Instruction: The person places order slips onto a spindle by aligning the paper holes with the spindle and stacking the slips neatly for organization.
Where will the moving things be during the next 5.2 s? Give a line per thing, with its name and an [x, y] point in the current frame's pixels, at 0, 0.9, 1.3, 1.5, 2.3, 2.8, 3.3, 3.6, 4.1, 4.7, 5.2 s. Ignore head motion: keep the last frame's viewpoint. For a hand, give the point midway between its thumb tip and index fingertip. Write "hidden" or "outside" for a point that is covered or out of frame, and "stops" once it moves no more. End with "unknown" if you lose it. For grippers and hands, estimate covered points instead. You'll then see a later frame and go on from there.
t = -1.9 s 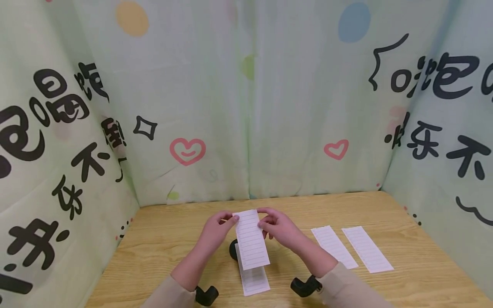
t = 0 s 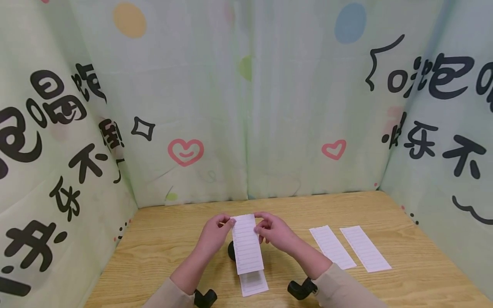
white lined order slip: [247, 244] [249, 259] [251, 264] [251, 266] stops
left hand: [242, 220] [243, 233] [243, 239] [244, 241] [243, 244] stops
right hand: [260, 220] [260, 237] [260, 242] [261, 244] [261, 243] [270, 242] [297, 240] [316, 236] [334, 232] stops

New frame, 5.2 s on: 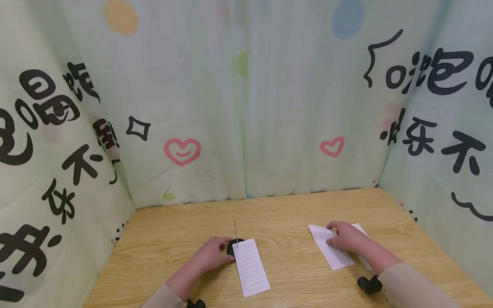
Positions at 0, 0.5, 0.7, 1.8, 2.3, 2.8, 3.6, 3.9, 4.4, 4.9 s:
white lined order slip: [330, 246] [328, 247] [326, 246] [318, 244] [307, 243] [291, 242] [268, 243] [262, 241] [253, 242] [249, 245]
left hand: [240, 246] [240, 247] [241, 247] [241, 247] [241, 247] [241, 247] [240, 244] [238, 237] [237, 217] [242, 218]
right hand: [331, 233] [333, 231] [334, 228] [325, 222] [314, 220] [298, 219] [278, 218] [272, 217] [264, 216] [259, 218]

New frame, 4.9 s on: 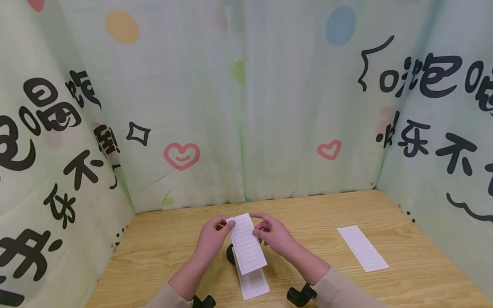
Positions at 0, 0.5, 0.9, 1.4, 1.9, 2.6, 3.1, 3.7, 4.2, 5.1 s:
white lined order slip: [246, 244] [247, 244] [246, 244] [246, 245] [246, 247] [249, 259] [251, 269] stops
left hand: [241, 221] [242, 221] [241, 221] [239, 222] [240, 224] [241, 236] [241, 243] [242, 248] stops
right hand: [258, 221] [258, 221] [258, 222] [257, 223] [257, 225] [259, 237] [259, 246] [260, 249] [261, 250] [299, 237]

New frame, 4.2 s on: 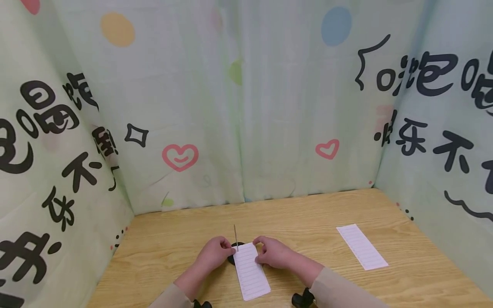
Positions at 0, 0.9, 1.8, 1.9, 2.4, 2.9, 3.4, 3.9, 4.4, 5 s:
right hand: [260, 250] [299, 236] [348, 227] [352, 227] [359, 230] [358, 231] [356, 231] [355, 230] [354, 232] [359, 229]

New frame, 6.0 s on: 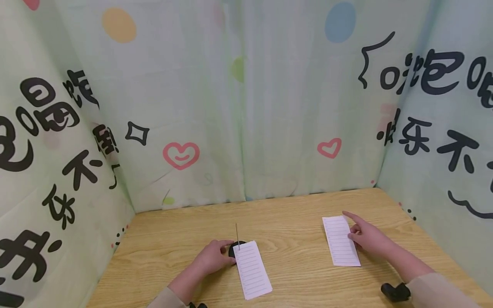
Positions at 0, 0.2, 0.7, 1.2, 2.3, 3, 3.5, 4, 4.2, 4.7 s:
white lined order slip: [341, 241] [335, 241] [316, 238] [295, 241] [267, 241] [257, 238] [251, 241] [250, 243] stops
left hand: [242, 249] [242, 249] [242, 249] [242, 249] [241, 245] [235, 221] [242, 218] [244, 222] stops
right hand: [350, 222] [344, 221] [324, 219] [305, 220] [278, 219] [269, 216] [261, 219] stops

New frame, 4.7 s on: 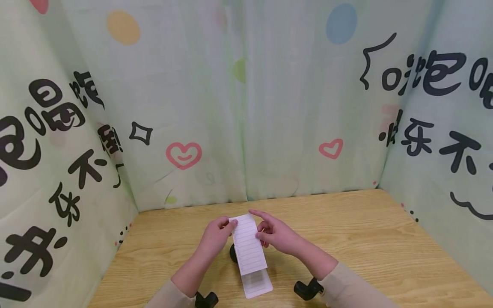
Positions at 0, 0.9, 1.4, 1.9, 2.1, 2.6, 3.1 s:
white lined order slip: [249, 244] [248, 245] [249, 246] [250, 254] [251, 258] [252, 264] [254, 268]
left hand: [244, 221] [245, 223] [241, 223] [243, 232] [242, 235] [243, 241] [243, 248]
right hand: [259, 221] [259, 221] [258, 222] [260, 231] [259, 234] [259, 241] [261, 245]

